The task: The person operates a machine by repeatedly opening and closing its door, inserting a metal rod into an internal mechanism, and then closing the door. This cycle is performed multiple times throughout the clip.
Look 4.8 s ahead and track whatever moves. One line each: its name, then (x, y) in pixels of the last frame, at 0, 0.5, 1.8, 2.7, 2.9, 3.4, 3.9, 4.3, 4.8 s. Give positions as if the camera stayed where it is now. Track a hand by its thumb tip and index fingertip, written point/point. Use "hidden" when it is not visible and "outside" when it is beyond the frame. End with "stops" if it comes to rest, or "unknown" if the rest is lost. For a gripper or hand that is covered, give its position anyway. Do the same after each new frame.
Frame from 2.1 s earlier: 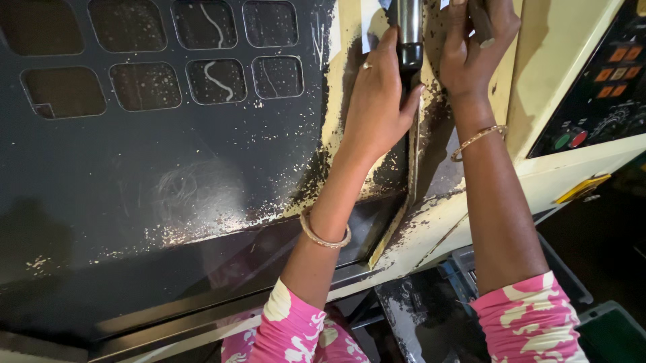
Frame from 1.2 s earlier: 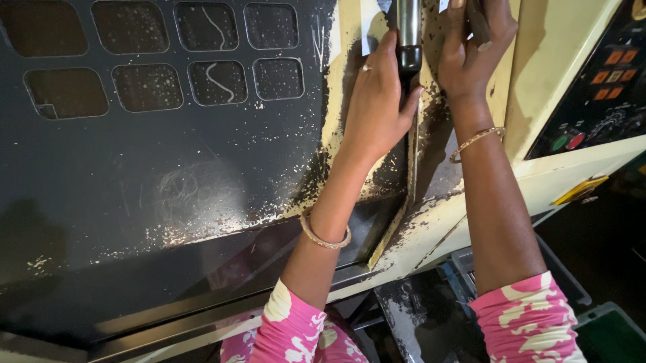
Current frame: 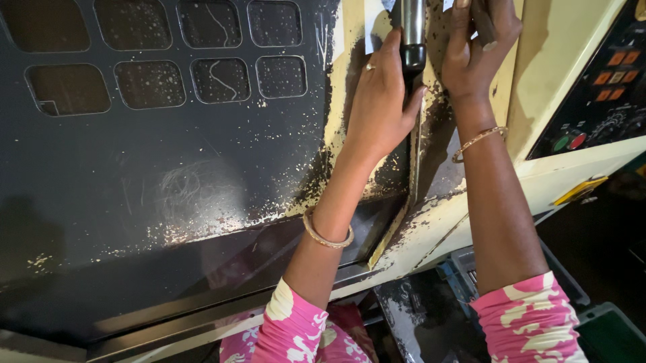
right hand: outside/(464, 3) outside/(465, 4) outside/(476, 2) outside/(471, 2) outside/(470, 4) outside/(469, 3) (468, 9)/(473, 7) stops

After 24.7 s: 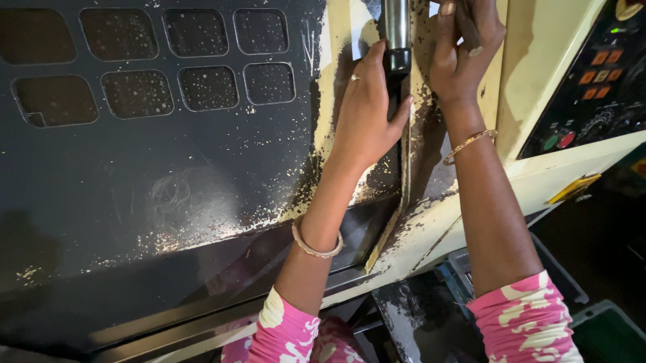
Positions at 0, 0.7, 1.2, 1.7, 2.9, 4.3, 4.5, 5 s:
right hand: outside outside/(452, 2) outside/(452, 1) outside/(452, 4) outside/(453, 11) stops

